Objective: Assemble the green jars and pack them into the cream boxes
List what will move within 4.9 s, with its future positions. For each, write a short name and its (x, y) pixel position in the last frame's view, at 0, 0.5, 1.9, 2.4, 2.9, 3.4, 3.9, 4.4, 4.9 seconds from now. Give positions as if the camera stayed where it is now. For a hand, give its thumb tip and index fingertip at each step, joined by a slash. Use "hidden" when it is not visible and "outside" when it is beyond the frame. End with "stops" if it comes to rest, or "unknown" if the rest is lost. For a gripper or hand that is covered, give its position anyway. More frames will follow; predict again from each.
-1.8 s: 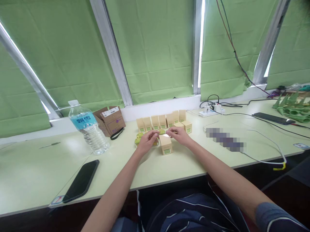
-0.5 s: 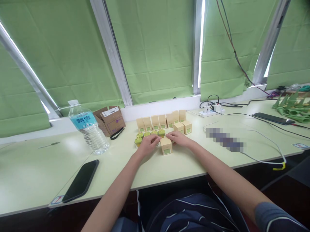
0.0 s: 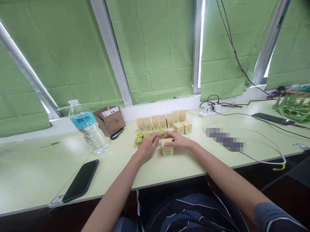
cream box with green label: (168, 147) (170, 140) (173, 127) stops
cream box with green label: (141, 126) (141, 126) (141, 126) (141, 126) (141, 126) (138, 127) (125, 131) (157, 139) (166, 151)
left hand: (158, 138)/(162, 138) (157, 138)/(160, 138) (157, 138)/(161, 139) (138, 124)/(140, 121) (139, 122)/(135, 120) (137, 123)/(135, 123) (120, 123)/(120, 125) (151, 129)/(150, 131) (160, 144)/(159, 145)
right hand: (164, 145)/(161, 137) (168, 135)/(167, 134) (171, 138)/(166, 140) (171, 144)/(167, 147) (171, 144)/(168, 147) (170, 144)/(167, 147) (170, 142)/(166, 143) (167, 140)/(161, 128) (170, 137)/(164, 134)

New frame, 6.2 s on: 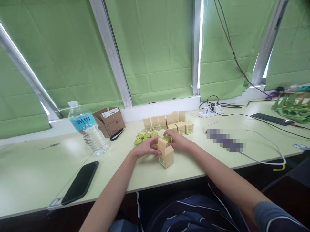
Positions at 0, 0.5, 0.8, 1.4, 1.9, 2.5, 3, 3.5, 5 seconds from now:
cream box with green label: (166, 153) (165, 153) (165, 152) (165, 149) stops
small green-lidded jar: (167, 139) (168, 133) (167, 133) (167, 133) (165, 132) hidden hidden hidden hidden
left hand: (162, 154)/(163, 144) (161, 156)/(165, 144) (161, 155)/(162, 142) (161, 151)/(159, 137) (163, 146)/(160, 136) (164, 147)/(162, 137) (161, 137)/(160, 146) (162, 138)/(163, 137) (160, 138)/(162, 138)
right hand: (166, 144)/(164, 136) (166, 136)/(166, 129) (165, 138)/(166, 129) (167, 136)/(166, 128) (165, 138)/(164, 133) (165, 137)/(164, 139) (165, 140)/(162, 140) (167, 133)/(165, 137) (165, 136)/(167, 141)

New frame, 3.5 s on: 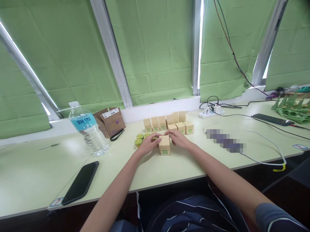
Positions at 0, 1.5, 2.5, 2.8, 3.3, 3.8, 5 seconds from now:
cream box with green label: (165, 146) (165, 147) (164, 136) (164, 133) stops
small green-lidded jar: hidden hidden (154, 140) (155, 140) (156, 141) (160, 144) (162, 144)
left hand: (162, 139)/(164, 137) (160, 138)/(162, 138) (164, 147)/(166, 144) (160, 142)/(163, 142) (153, 138)/(155, 137) (158, 140)/(160, 140) (146, 129)/(148, 123)
right hand: (168, 133)/(166, 138) (165, 136)/(168, 142) (165, 138)/(162, 138) (165, 143)/(161, 136) (167, 144)/(164, 140) (164, 149)/(162, 139) (163, 150)/(162, 140)

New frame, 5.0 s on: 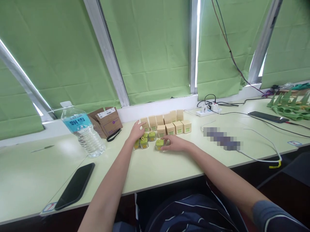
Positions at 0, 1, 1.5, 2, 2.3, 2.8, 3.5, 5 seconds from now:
cream box with green label: (144, 125) (151, 128) (163, 145) (165, 146) (164, 145) (163, 144) stops
small green-lidded jar: (159, 144) (162, 138) (165, 129) (166, 128) (164, 129) (165, 129) (165, 130) (163, 132)
left hand: (144, 129)/(145, 123) (149, 121)/(147, 120) (158, 140)/(157, 134) (163, 145)/(166, 138) (162, 145)/(163, 137) (162, 145)/(159, 137) stops
right hand: (161, 150)/(160, 140) (162, 144)/(162, 138) (163, 132)/(166, 129) (164, 131)/(167, 128) (163, 133)/(165, 128) (163, 132)/(165, 129) (164, 131)/(165, 129) (164, 137)/(161, 132)

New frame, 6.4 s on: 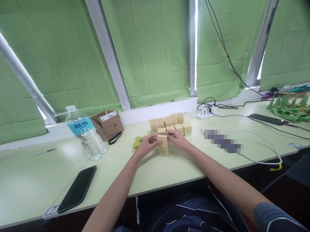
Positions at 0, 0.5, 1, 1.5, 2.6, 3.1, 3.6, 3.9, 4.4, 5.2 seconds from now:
left hand: (162, 142)/(161, 137) (161, 143)/(160, 140) (161, 139)/(160, 134) (160, 140)/(161, 137) (160, 139)/(162, 139) (160, 140)/(162, 139) (160, 140)/(162, 142) (160, 141)/(162, 142) (163, 147)/(163, 136) (149, 138)/(153, 133)
right hand: (166, 135)/(164, 138) (164, 137)/(162, 139) (165, 139)/(163, 141) (167, 132)/(166, 138) (166, 137)/(166, 140) (166, 137)/(166, 141) (166, 138)/(169, 145) (166, 138)/(169, 145) (162, 150)/(160, 137) (166, 141)/(161, 136)

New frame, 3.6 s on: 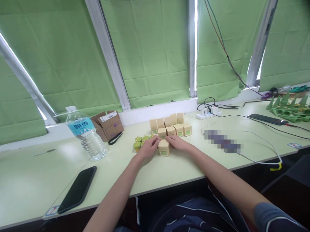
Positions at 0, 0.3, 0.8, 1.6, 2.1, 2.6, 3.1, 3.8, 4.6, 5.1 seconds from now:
cream box with green label: (164, 148) (164, 148) (164, 144) (164, 140) stops
cream box with green label: (154, 126) (154, 126) (154, 126) (154, 126) (154, 126) (154, 126) (154, 126) (154, 126) (152, 123) (156, 146)
small green-lidded jar: hidden (153, 136) (153, 137) (153, 139) (154, 139) (155, 145) (158, 151) (158, 150) (166, 137) (171, 131)
left hand: (160, 141)/(162, 142) (161, 141)/(163, 143) (163, 148)/(163, 136) (150, 139)/(153, 133) (153, 141)/(157, 136) (154, 141)/(160, 137) (157, 145)/(164, 141) (153, 128)/(152, 117) (148, 119)/(146, 113) (150, 134)/(149, 125)
right hand: (166, 138)/(169, 145) (166, 138)/(169, 145) (162, 150)/(160, 137) (166, 141)/(161, 136) (167, 136)/(164, 135) (169, 135)/(165, 135) (166, 139)/(163, 141) (161, 156)/(157, 145) (165, 139)/(167, 134) (169, 132)/(172, 131)

